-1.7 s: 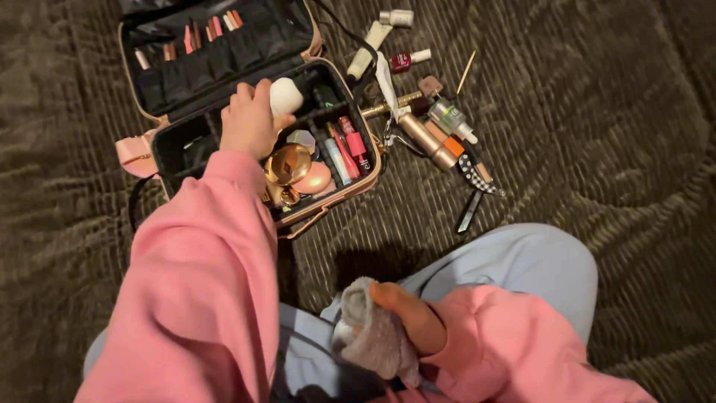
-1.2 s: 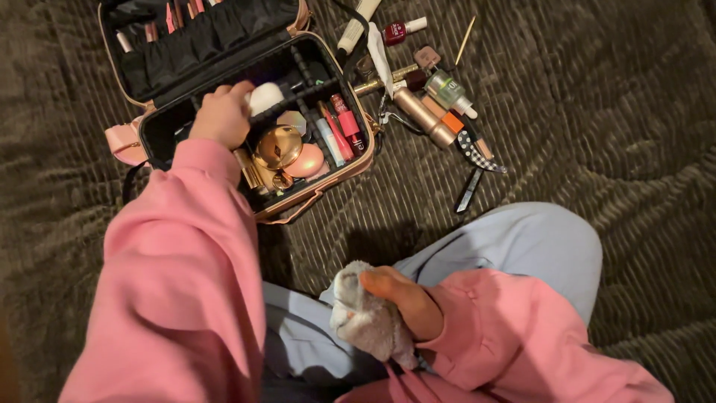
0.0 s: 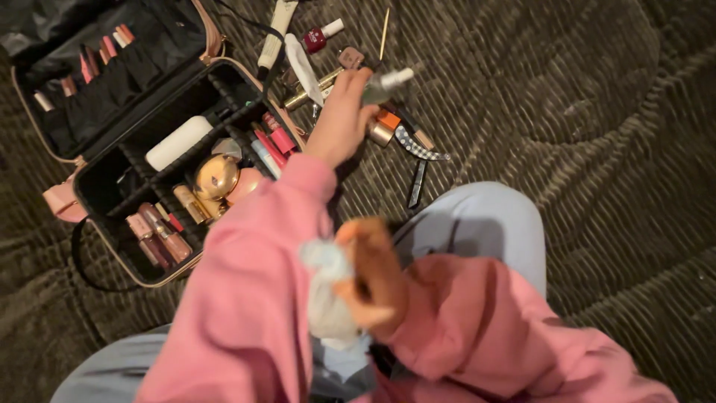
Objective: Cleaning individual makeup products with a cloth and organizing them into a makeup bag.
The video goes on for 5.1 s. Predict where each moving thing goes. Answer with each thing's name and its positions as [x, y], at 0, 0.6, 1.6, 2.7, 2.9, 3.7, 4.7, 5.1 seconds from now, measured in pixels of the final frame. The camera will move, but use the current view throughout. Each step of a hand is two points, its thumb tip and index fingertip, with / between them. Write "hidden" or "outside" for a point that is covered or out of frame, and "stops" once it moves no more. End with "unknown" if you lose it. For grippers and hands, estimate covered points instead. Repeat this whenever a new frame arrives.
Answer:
light blue cloth: [330, 293] [283, 269] [317, 339] [291, 293] [317, 294] [311, 284] [321, 353] [318, 348]
green dropper bottle: [383, 86] [261, 294] hidden [272, 287] [298, 280] [279, 299] [291, 306] [288, 303]
left hand: [377, 108]/[369, 70] [256, 267]/[272, 304] [249, 360]/[249, 312] [264, 309]/[281, 298] [269, 285]/[303, 270] [237, 301]/[267, 286] [282, 294]/[284, 265] [278, 271]/[284, 255]
right hand: [367, 236]/[380, 205] [291, 299]/[282, 263] [318, 290]/[309, 299] [297, 329]/[297, 295] [280, 328]/[307, 278] [294, 313]/[297, 277] [298, 333]/[309, 326] [292, 313]/[296, 281]

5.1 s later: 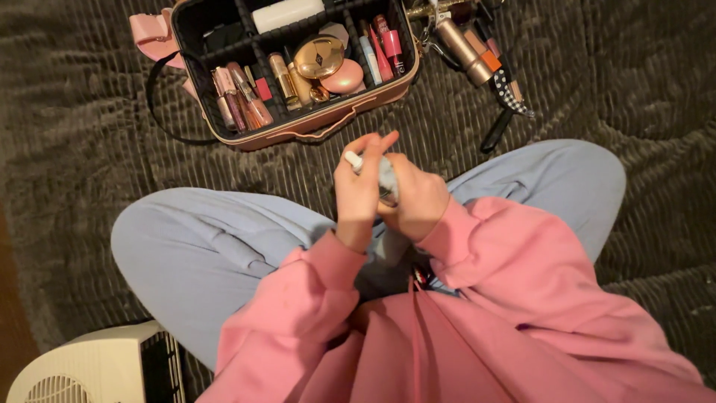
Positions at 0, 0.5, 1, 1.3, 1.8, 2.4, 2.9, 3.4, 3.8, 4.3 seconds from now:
light blue cloth: [387, 229] [405, 267] [400, 250] [409, 271] [406, 250] [428, 279] [401, 249] [403, 267] [413, 254] [407, 251]
green dropper bottle: [373, 179] [388, 195] [384, 187] [382, 197] [387, 181] [396, 193] [368, 182] [392, 206] [391, 181] [391, 183]
left hand: [379, 142]/[380, 135] [401, 166]/[424, 141] [383, 149]/[379, 121] [395, 166]/[408, 120] [387, 150]/[389, 132] [405, 162]/[413, 134] [376, 148]/[355, 133] [413, 178]/[423, 140] [386, 146]/[379, 129] [406, 154]/[400, 140]
right hand: [371, 191]/[385, 162] [381, 233]/[391, 238] [356, 209]/[366, 190] [375, 230]/[383, 231] [375, 213]/[386, 210] [377, 239]/[391, 236] [368, 200]/[377, 167] [418, 240]/[387, 230] [378, 199]/[372, 179] [367, 207]/[366, 174]

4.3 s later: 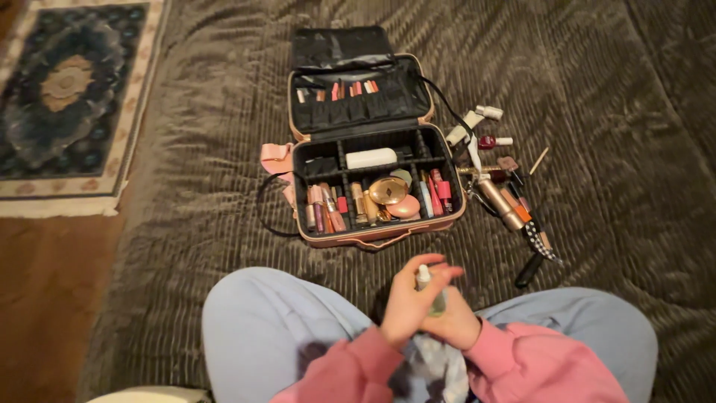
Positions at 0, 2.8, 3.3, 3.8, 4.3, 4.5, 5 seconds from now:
light blue cloth: [439, 364] hidden hidden hidden hidden hidden [401, 275]
green dropper bottle: [432, 294] [419, 259] [418, 263] [419, 261] [418, 274] [418, 274] [384, 171]
left hand: [450, 272]/[444, 260] [440, 241]/[433, 241] [430, 233]/[426, 233] [436, 237]/[437, 232] [434, 241]/[441, 246] [435, 243]/[440, 241] [401, 171]/[386, 163]

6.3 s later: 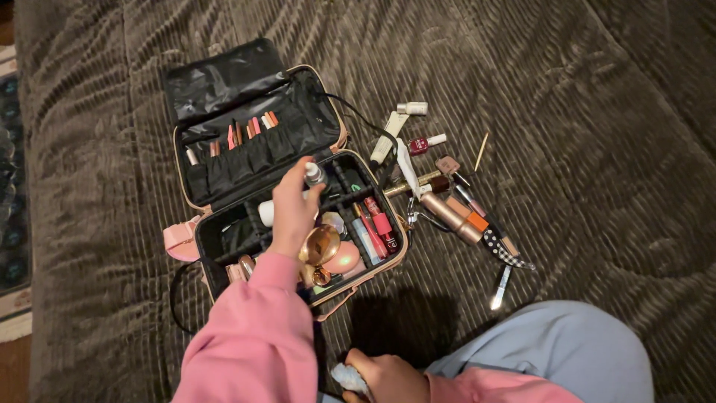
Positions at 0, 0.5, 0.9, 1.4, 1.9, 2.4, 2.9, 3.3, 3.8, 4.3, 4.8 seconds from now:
light blue cloth: [349, 378] [351, 380] [348, 382] [365, 371] [386, 358] [411, 342] [371, 358] [434, 332] [397, 350] [396, 357] [402, 365]
white squeeze tube: [407, 167] [407, 167] [407, 167] [407, 167] [406, 158] [392, 236] [407, 298] [408, 304] [343, 323] [341, 332] [270, 249]
left hand: [319, 186]/[315, 162] [317, 188]/[306, 186] [309, 187]/[304, 177] [373, 198]/[365, 180] [413, 187]/[400, 186] [367, 266]/[373, 264] [374, 359]/[386, 346] [359, 361]/[380, 328] [300, 347]/[277, 305] [267, 354]/[301, 325] [223, 259]/[243, 244]
right hand: [349, 393]/[350, 369] [352, 398]/[354, 370] [352, 397]/[354, 371] [347, 400]/[346, 391] unknown

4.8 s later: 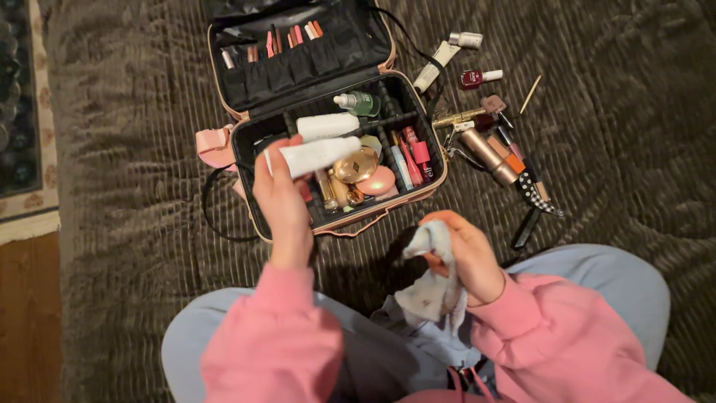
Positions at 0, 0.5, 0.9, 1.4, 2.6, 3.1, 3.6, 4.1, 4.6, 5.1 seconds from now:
light blue cloth: [431, 280] [420, 276] [445, 278] [443, 258] [406, 249] [454, 225] [465, 234] [485, 226] [500, 223] [540, 207]
white squeeze tube: [313, 156] [332, 124] [327, 131] stops
cream squeeze tube: [436, 65] [436, 65] [436, 65] [438, 53] [389, 259] [327, 114] [341, 109] stops
left hand: [272, 152]/[290, 143] [313, 113]/[284, 100] [411, 94]/[416, 84] [431, 67]/[421, 70] [374, 283]/[380, 259] [277, 116]/[293, 120] [307, 111]/[304, 113] [475, 127]/[482, 120] [470, 142]/[481, 140] [444, 176]/[431, 152]
right hand: [438, 226]/[422, 225] [423, 227]/[411, 234] [454, 229]/[431, 233] [444, 218]/[445, 220] [402, 267]/[401, 241] [405, 242]/[408, 232] [396, 260]/[404, 252] [418, 264]/[427, 252] [437, 255]/[445, 240] [551, 201]/[546, 202]

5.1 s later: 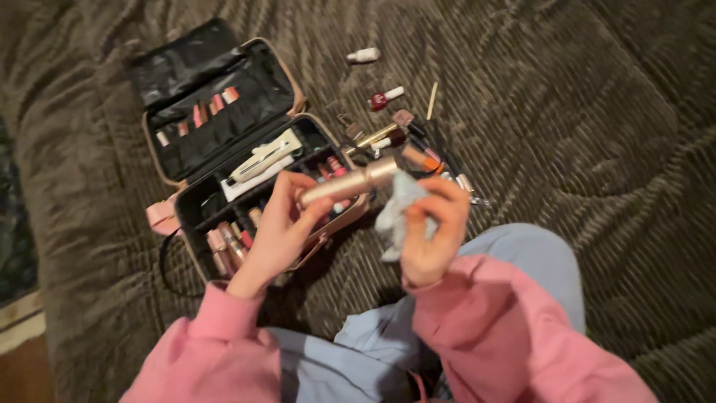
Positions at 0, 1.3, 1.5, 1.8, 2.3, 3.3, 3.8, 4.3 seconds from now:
light blue cloth: [401, 213] [367, 304] [366, 272] [362, 268] [358, 274] [345, 299] [358, 252] [306, 277]
rose gold cylindrical tube: [348, 184] [311, 280] [278, 244] [292, 228] stops
slim black makeup stick: [457, 222] [457, 222] [457, 222] [457, 222] [457, 222] [457, 222] [405, 205] [328, 263]
left hand: [330, 202]/[317, 183] [289, 297]/[286, 272] [275, 269]/[262, 247] [286, 245]/[278, 229] [282, 249]/[273, 227] [446, 229]/[435, 237] [402, 248]/[395, 241] [319, 289]/[315, 275]
right hand: [405, 206]/[406, 207] [333, 237]/[326, 266] [362, 206]/[350, 229] [361, 210]/[347, 230] [353, 232]/[347, 236] [356, 281]/[356, 280] [367, 252]/[369, 245] [319, 287]/[301, 275]

